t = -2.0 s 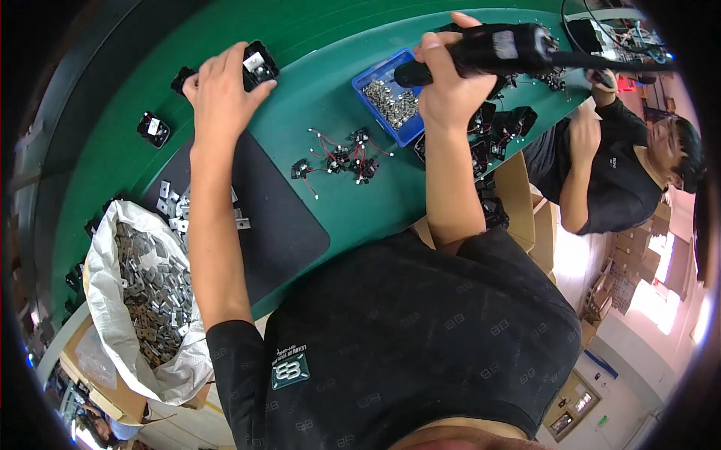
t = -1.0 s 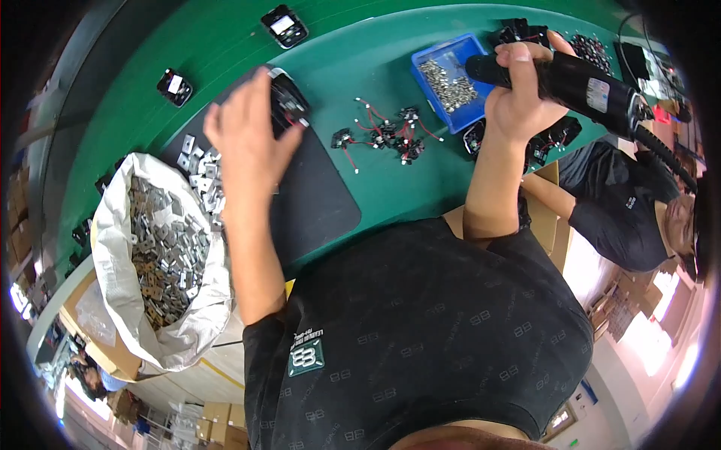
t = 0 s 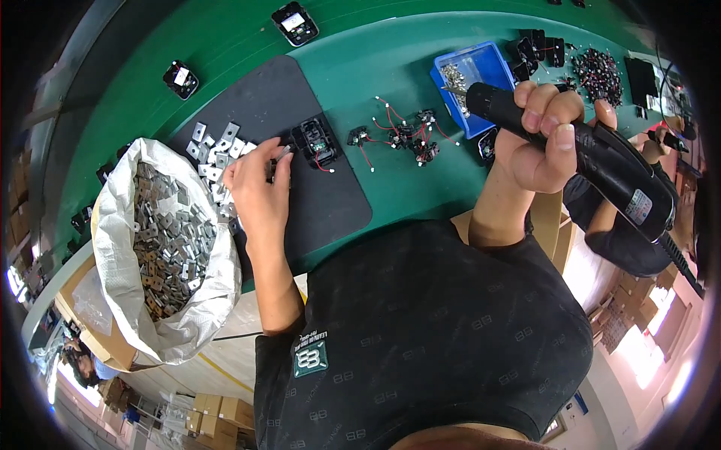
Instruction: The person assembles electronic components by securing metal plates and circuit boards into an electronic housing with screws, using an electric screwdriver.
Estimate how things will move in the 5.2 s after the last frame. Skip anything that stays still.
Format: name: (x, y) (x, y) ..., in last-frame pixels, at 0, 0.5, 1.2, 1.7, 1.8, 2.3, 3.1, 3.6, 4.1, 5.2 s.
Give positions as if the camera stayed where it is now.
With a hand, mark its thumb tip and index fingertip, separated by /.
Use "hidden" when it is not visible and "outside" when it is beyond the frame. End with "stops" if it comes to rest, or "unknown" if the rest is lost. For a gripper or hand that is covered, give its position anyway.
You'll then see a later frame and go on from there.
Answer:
black electric screwdriver: (580, 148) (571, 153) (518, 194) (510, 210) (508, 215) (499, 215) (451, 170) (413, 158) (421, 160) (551, 86)
black plastic housing: (315, 141) (317, 138) (317, 146) (317, 146) (317, 146) (317, 146) (322, 153) (323, 150) (326, 145) (302, 7)
square metal plate: (282, 152) (318, 135) (315, 145) stops
small silver screw: hidden hidden (343, 172) (338, 186) (338, 191) (334, 198) hidden hidden hidden hidden
left hand: (287, 156)/(278, 147) (318, 141)/(307, 132) (346, 179)/(335, 151) (348, 186)/(345, 170) (346, 190)/(345, 173) (349, 193)/(345, 178) (336, 178)/(298, 121) (332, 171)/(312, 122) (333, 166)/(318, 116) outside
right hand: (560, 132)/(609, 100) (533, 136)/(587, 94) (472, 217)/(531, 148) (521, 260)/(578, 187) (521, 261)/(585, 183) (508, 266)/(573, 208) (382, 190)/(417, 134) (342, 168)/(364, 132) (342, 170)/(353, 133) (500, 56)/(546, 47)

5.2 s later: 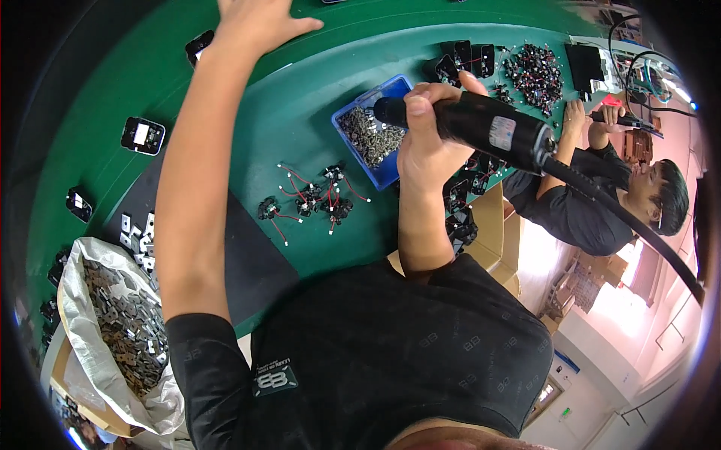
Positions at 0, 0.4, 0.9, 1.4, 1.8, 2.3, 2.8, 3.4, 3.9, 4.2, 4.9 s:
black electric screwdriver: (467, 121) (497, 149) (485, 177) (443, 205) (428, 245) (397, 262) (385, 293) (373, 324) (371, 326) (370, 323) (313, 314)
black plastic housing: hidden (323, 7) (233, 219) (234, 238) (234, 238) (229, 239) (235, 245) (225, 247) (225, 247) (225, 247) (242, 247)
square metal plate: hidden hidden hidden (153, 221) (163, 214) (236, 228) hidden hidden hidden hidden (234, 242)
small silver screw: hidden hidden hidden hidden hidden hidden (245, 293) (251, 293) (246, 296) (243, 293) (208, 302)
left hand: (299, 26)/outside (328, 15)/outside (259, 238)/(245, 235) (175, 246)/(162, 235) (165, 230)/(157, 227) (232, 240)/(223, 231) (236, 240)/(221, 220) (271, 266)/(259, 256) (266, 263)/(253, 263) (267, 264)/(251, 262) (261, 264)/(218, 230)
right hand: (403, 98)/(463, 71) (451, 124)/(512, 97) (476, 177)/(522, 125) (428, 221)/(471, 143) (389, 265)/(445, 190) (359, 284)/(402, 210) (344, 314)/(371, 253) (359, 361)/(375, 319) (360, 362)/(378, 323) (359, 362)/(377, 320) (281, 316)/(283, 284)

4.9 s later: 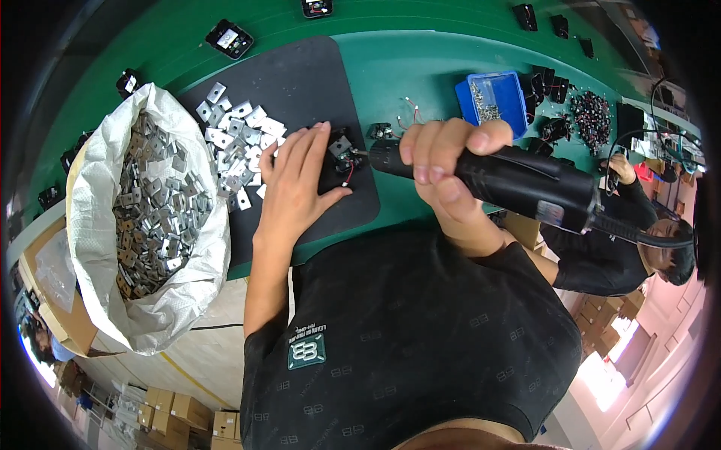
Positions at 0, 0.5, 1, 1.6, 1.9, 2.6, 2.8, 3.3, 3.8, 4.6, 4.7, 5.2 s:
black electric screwdriver: (490, 174) (465, 163) (454, 178) (527, 147) (592, 166) (505, 71) (486, 61) (477, 76) (477, 83) stops
black plastic housing: (339, 160) (348, 153) (341, 150) (311, 102) hidden hidden hidden (360, 5) stops
black plastic housing: hidden hidden hidden hidden hidden hidden hidden hidden (446, 256) (322, 201) (329, 210) (366, 204)
small circuit board with red wire: (381, 130) (381, 130) (381, 130) (381, 130) (381, 130) (381, 130) (381, 130) (381, 130) (381, 130) (374, 130) (368, 138) (377, 176)
left hand: (344, 188)/(329, 130) (350, 177)/(345, 124) (347, 175)/(344, 123) (338, 129)/(329, 78) (369, 39)/outside (486, 52)/(473, 22) (471, 39)/(457, 20) (434, 64)/(413, 41) (436, 257)/(449, 228) (320, 226)/(308, 179) (331, 234)/(318, 185) (361, 229)/(369, 176)
right hand: (434, 188)/(477, 137) (398, 158)/(439, 126) (369, 172)/(402, 148) (410, 135)/(443, 78) (510, 140)/(536, 88) (560, 238)/(575, 238) (519, 242)/(522, 243) (469, 230)/(472, 232) (451, 272)/(464, 252) (395, 140)/(396, 135) (393, 148)/(395, 143) (395, 184)/(396, 178)

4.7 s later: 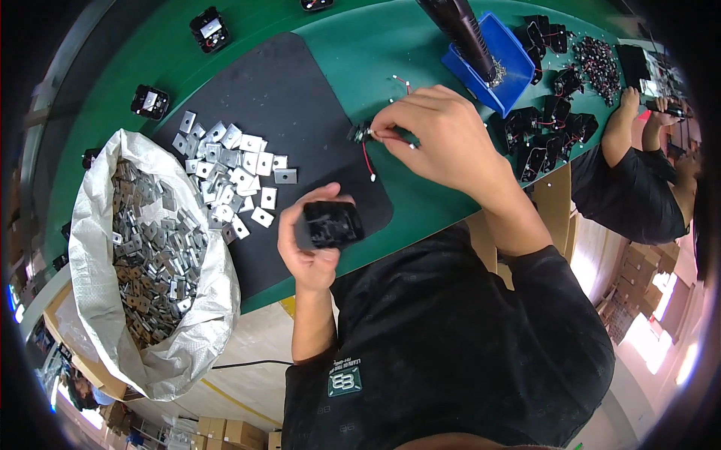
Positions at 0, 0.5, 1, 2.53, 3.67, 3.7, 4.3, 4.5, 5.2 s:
black plastic housing: (331, 224) (371, 210) (353, 207) (373, 219) (415, 204) (428, 200) (590, 124) hidden hidden
small circuit board with red wire: (360, 133) (379, 174) (391, 171) (394, 240) (444, 218) (456, 213) hidden hidden hidden
small circuit board with red wire: hidden hidden hidden hidden hidden hidden (443, 200) (444, 203) (459, 200)
left hand: (337, 252)/(316, 197) (369, 241)/(371, 177) (333, 231)/(359, 177) (358, 246)/(377, 191) (412, 227)/(404, 175) (427, 226)/(414, 172) (447, 201)/(453, 186) (449, 201)/(454, 187) (464, 207)/(473, 188)
right hand: (392, 138)/(392, 131) (401, 180)/(401, 172) (408, 181)/(408, 170) (412, 237)/(408, 230) (459, 226)/(458, 219) (466, 224)/(465, 214) (595, 129)/(596, 130) (602, 141)/(602, 137) (466, 210)/(468, 203)

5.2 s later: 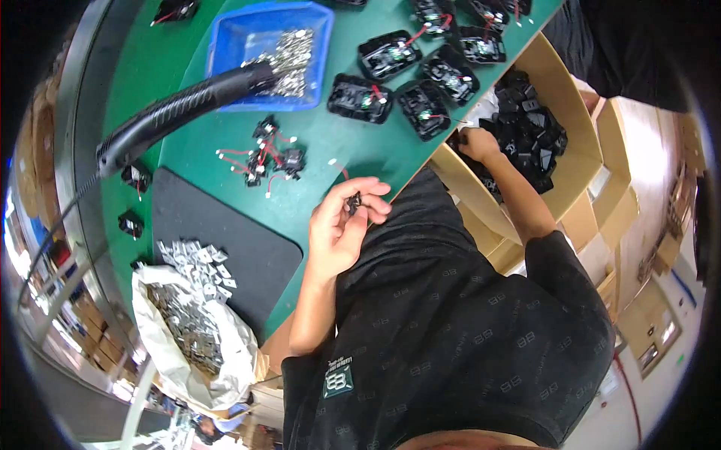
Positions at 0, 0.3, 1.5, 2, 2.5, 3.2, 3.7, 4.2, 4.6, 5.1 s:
black plastic housing: (457, 139) (520, 153) (345, 277) (345, 277) (345, 277) (371, 295) (305, 281) (309, 275) (310, 276) (326, 269)
small circuit board with red wire: (354, 202) (349, 217) (326, 253) (331, 265) (320, 247) (325, 282) (309, 304) (314, 292) (318, 283) (324, 269)
left hand: (366, 206)/(369, 177) (360, 224)/(362, 192) (319, 273)/(286, 250) (326, 263)/(327, 252) (320, 247)/(319, 245) (372, 311)/(360, 281) (282, 311)/(298, 260) (294, 303)/(302, 253) (295, 311)/(310, 256) (316, 279)/(316, 241)
right hand: (463, 147)/(463, 137) (521, 140)/(511, 128) (341, 257)/(327, 257) (341, 272)/(332, 267) (335, 256)/(327, 251) (334, 277)/(329, 276) (329, 301)/(313, 298) (332, 293)/(329, 289) (337, 300)/(341, 294) (357, 263)/(334, 254)

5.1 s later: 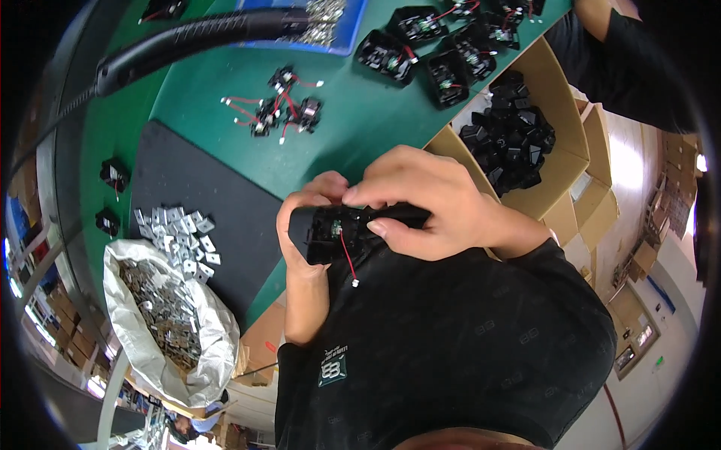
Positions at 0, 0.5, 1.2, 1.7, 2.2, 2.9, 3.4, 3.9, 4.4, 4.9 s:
black plastic housing: (336, 233) (481, 64) hidden hidden hidden hidden hidden hidden hidden hidden
black plastic housing: hidden hidden hidden hidden (362, 204) (302, 185) (301, 186) (284, 197) (266, 208) (276, 205)
small circuit board with red wire: hidden hidden hidden hidden hidden (298, 87) (277, 141) (277, 136) (279, 226) hidden
left hand: (325, 244)/(326, 203) (417, 172)/(406, 135) (402, 160)/(406, 151) (427, 157)/(432, 147) (384, 230)/(348, 176) (315, 200)/(281, 165) (324, 211)/(294, 159) (301, 227)/(276, 164) (274, 243)/(263, 167) (281, 241)/(272, 168)
right hand: (376, 222)/(357, 207) (526, 89)/(525, 69) (507, 82)/(507, 77) (504, 118)/(504, 112) (389, 173)/(387, 161) (304, 75)/(313, 70) (300, 130)/(294, 124) (306, 143)/(296, 138) (323, 214)/(303, 214) (315, 215)/(312, 209)

